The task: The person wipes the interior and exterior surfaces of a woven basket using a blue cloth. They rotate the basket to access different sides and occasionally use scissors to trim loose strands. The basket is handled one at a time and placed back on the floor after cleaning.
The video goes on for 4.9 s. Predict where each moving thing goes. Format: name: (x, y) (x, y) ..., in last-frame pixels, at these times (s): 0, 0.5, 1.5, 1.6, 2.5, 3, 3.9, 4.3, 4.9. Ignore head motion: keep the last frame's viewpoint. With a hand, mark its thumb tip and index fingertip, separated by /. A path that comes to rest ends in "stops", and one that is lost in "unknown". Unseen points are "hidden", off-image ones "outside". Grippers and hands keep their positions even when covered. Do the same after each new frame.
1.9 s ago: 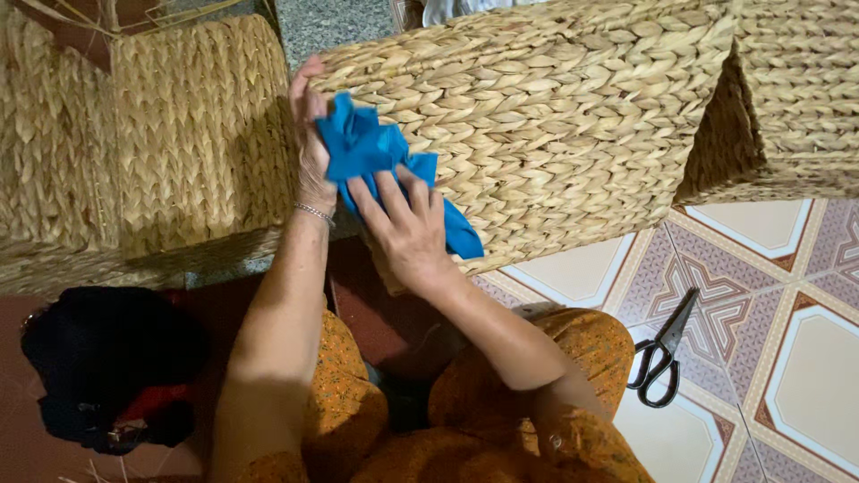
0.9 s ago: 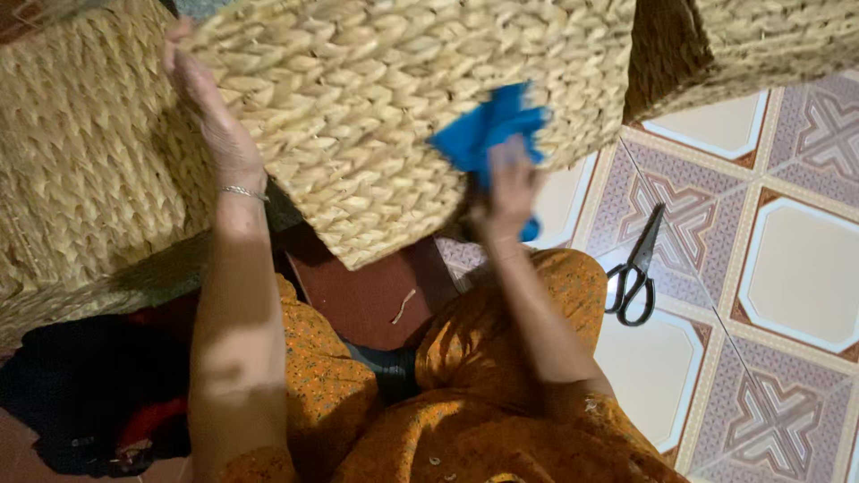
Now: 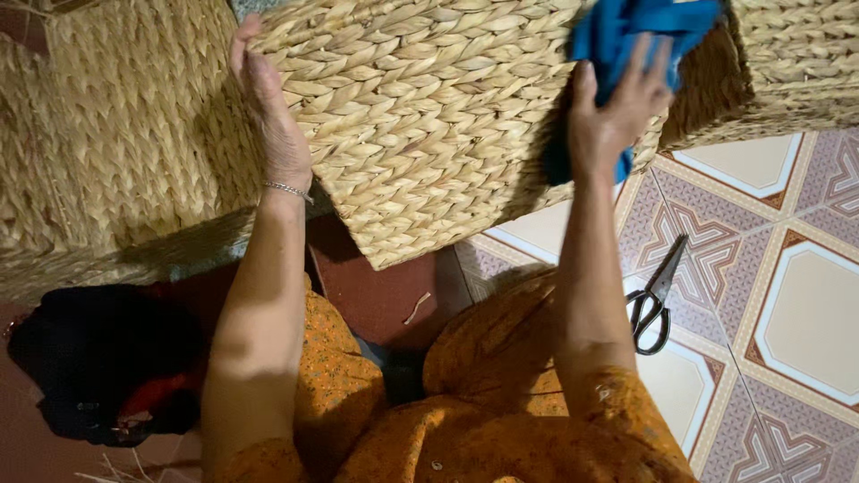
blue cloth: (631, 47) (394, 220) (379, 155) (391, 179) (472, 156) (572, 163) (482, 198) (585, 94) (550, 114)
rectangular woven basket: (456, 107) (486, 86) (485, 90) (488, 88) (472, 99) (466, 113) (461, 112) (470, 104) (486, 100)
left hand: (257, 74)/(256, 24) (302, 58)/(263, 17) (293, 31)/(304, 32) (301, 23)/(303, 24) (303, 13)/(291, 3) (305, 12)/outside (287, 33)/(275, 20) (296, 26)/(286, 18) (287, 58)/(281, 32)
right hand: (587, 70)/(639, 36) (408, 250)/(378, 229) (379, 194)/(350, 167) (395, 226)/(366, 198) (470, 200)/(455, 170) (575, 194)/(590, 172) (512, 233)/(520, 194) (564, 137)/(583, 99) (576, 153)/(588, 111)

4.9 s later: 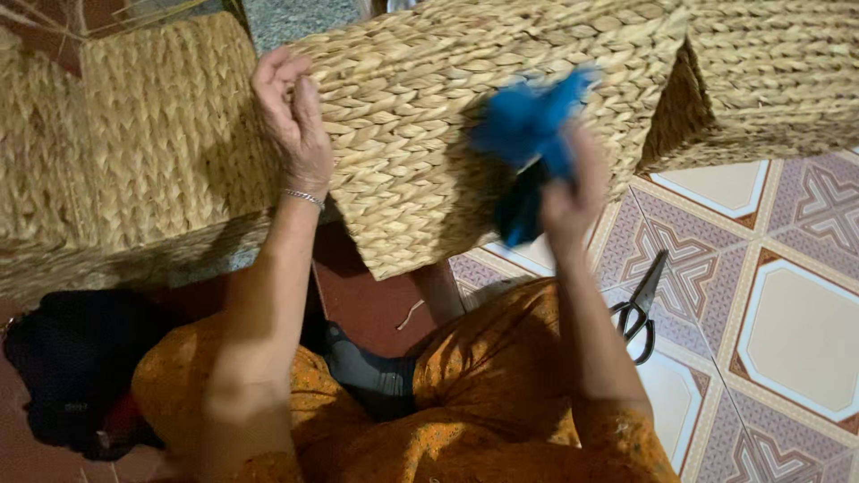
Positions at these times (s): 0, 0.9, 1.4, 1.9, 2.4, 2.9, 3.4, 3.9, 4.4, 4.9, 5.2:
blue cloth: (534, 137) (419, 230) (620, 206) (412, 257) (596, 217) (599, 206) (575, 168) (422, 221) (521, 153) (377, 235) (539, 126)
rectangular woven basket: (476, 121) (491, 107) (465, 123) (442, 137) (422, 150) (425, 140) (432, 159) (438, 155) (444, 159) (445, 139) (439, 145)
left hand: (303, 78)/(299, 56) (307, 38)/(315, 27) unknown
right hand: (559, 172)/(567, 134) (426, 268)/(404, 242) (599, 224)/(624, 198) (425, 288)/(409, 259) (613, 205)/(639, 175) (613, 203)/(628, 170) (560, 203)/(566, 167) (455, 255)/(445, 214) (515, 171)/(514, 151) (406, 223)/(400, 195) (520, 137)/(550, 95)

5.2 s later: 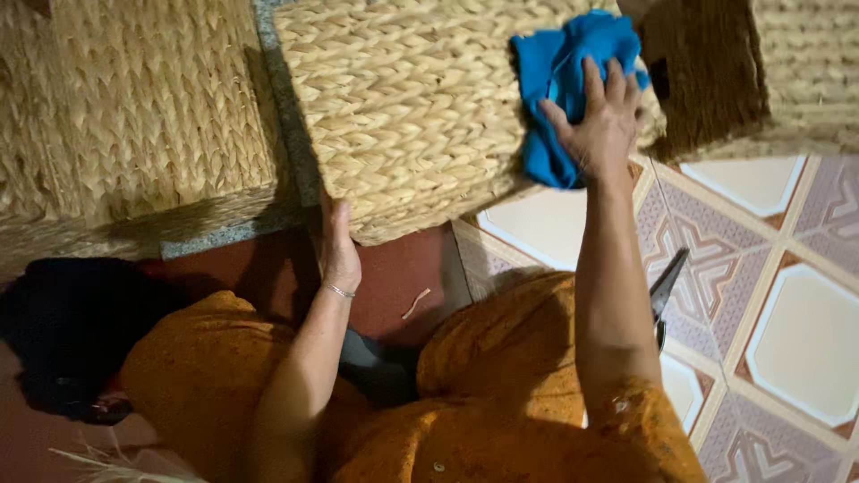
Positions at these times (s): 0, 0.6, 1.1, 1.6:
blue cloth: (570, 91) (343, 131) (574, 3) (335, 41)
rectangular woven basket: (456, 107) (489, 68) (470, 73) (486, 72)
left hand: (341, 203)/(334, 179) (358, 179)/(340, 156) (372, 188)/(350, 156) (369, 200)/(345, 168)
right hand: (548, 102)/(587, 55) (336, 159)/(305, 118) (555, 19)/outside (352, 84)/(316, 38)

